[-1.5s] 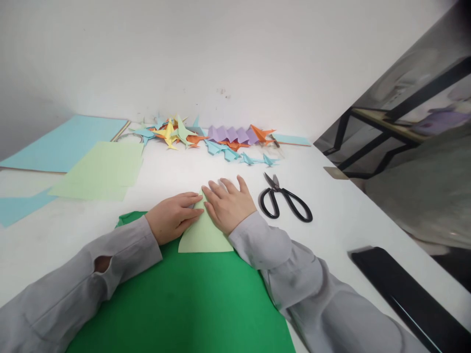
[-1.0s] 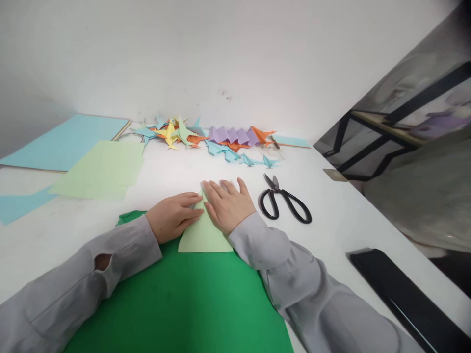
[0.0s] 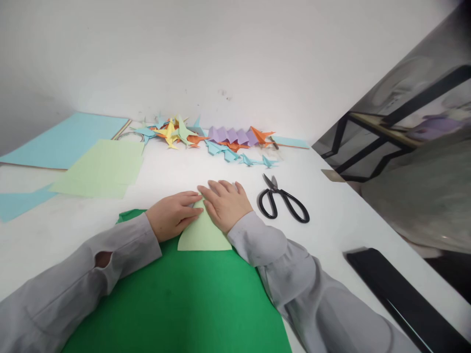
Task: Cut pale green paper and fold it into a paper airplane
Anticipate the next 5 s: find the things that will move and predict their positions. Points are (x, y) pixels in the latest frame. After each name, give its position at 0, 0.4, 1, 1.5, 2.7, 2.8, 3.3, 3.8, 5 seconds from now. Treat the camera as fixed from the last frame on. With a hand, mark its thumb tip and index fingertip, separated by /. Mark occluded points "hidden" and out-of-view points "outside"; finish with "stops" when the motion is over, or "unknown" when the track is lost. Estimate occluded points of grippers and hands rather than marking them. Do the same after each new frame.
left hand: (198, 213)/(203, 214) (198, 213)/(203, 213) (197, 215)/(206, 204) (197, 215)/(203, 205) (197, 216)/(203, 202) (196, 215)/(203, 202) (196, 215)/(203, 204) stops

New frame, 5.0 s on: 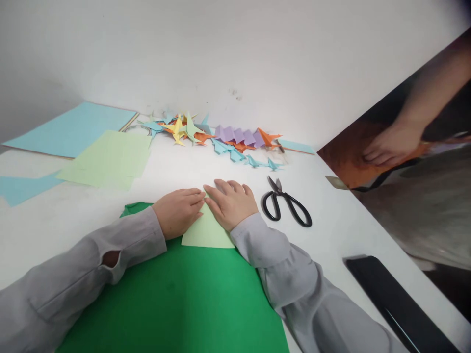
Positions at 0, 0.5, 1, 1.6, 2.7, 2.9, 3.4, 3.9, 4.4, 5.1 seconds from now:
left hand: (204, 213)/(205, 204) (203, 213)/(202, 211) (190, 232)/(183, 241) (199, 206)/(201, 212) (189, 239)/(207, 213) (193, 238)/(209, 211) (192, 238)/(210, 210) (193, 238)/(211, 212) (193, 239)/(210, 211) (199, 222)/(212, 212)
right hand: (207, 199)/(204, 187) (206, 198)/(203, 187) (207, 198)/(203, 188) (207, 199)/(203, 188) (215, 219)/(207, 207) (215, 220)/(212, 206) (217, 216)/(214, 206) (218, 216)/(216, 208) stops

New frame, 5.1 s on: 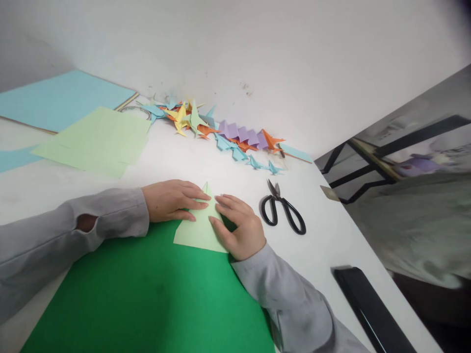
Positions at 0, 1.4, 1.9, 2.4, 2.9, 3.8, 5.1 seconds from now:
pale green folded paper airplane: (202, 224) (200, 223) (201, 223) (201, 225) (200, 225) (201, 220) (207, 208)
left hand: (196, 220)/(209, 210) (196, 220)/(207, 209) (195, 220)/(208, 208) (195, 222)/(206, 211) (195, 222)/(206, 212) (200, 207)/(204, 206) (216, 210)/(210, 185)
right hand: (212, 217)/(212, 208) (208, 214)/(210, 203) (214, 219)/(213, 213) (204, 206)/(206, 196) (200, 200)/(204, 189) (211, 204)/(212, 201) (213, 199)/(219, 180)

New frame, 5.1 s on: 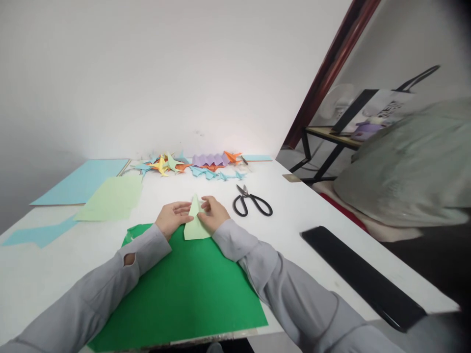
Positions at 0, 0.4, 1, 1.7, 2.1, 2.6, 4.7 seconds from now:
pale green folded paper airplane: (195, 222) (197, 217) (197, 194) (195, 196) (189, 209) (182, 212) hidden
left hand: (197, 218)/(192, 205) (197, 209)/(195, 202) (193, 182)/(193, 172) (215, 219)/(204, 233) (191, 178)/(187, 193) (190, 185)/(182, 202) (202, 194)/(186, 214)
right hand: (198, 214)/(199, 199) (197, 202)/(200, 208) (197, 182)/(188, 183) (203, 190)/(204, 201) (194, 195)/(196, 206) (185, 204)/(189, 216) unknown

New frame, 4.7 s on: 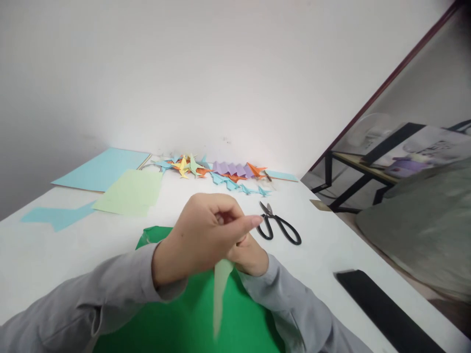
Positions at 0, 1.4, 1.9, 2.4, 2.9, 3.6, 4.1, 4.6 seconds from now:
pale green folded paper airplane: hidden (211, 236) (205, 244) (198, 249) (202, 243) (201, 246) (206, 256) (212, 266)
left hand: (256, 216)/(234, 236) (217, 177)/(211, 195) (211, 214)/(201, 224) (207, 203)/(202, 217) (209, 207)/(200, 216) (199, 197)/(200, 209) (218, 224)/(211, 235) unknown

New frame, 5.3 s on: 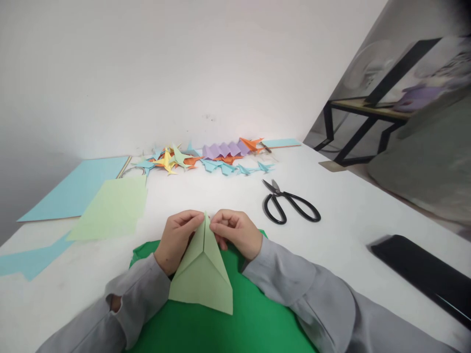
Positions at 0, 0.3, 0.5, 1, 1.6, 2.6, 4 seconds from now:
pale green folded paper airplane: (203, 270) (203, 276) (203, 276) (206, 280) (206, 278) (211, 285) (203, 279)
left hand: (207, 216)/(206, 224) (209, 221)/(206, 231) (210, 221)/(208, 232) (214, 225)/(209, 234) (211, 220)/(211, 231) (213, 224)/(210, 230) (219, 229)/(217, 241)
right hand: (206, 225)/(212, 229) (207, 220)/(213, 223) (207, 220)/(209, 222) (208, 222)/(212, 223) (209, 220)/(211, 221) (208, 219)/(211, 223) (211, 213)/(217, 228)

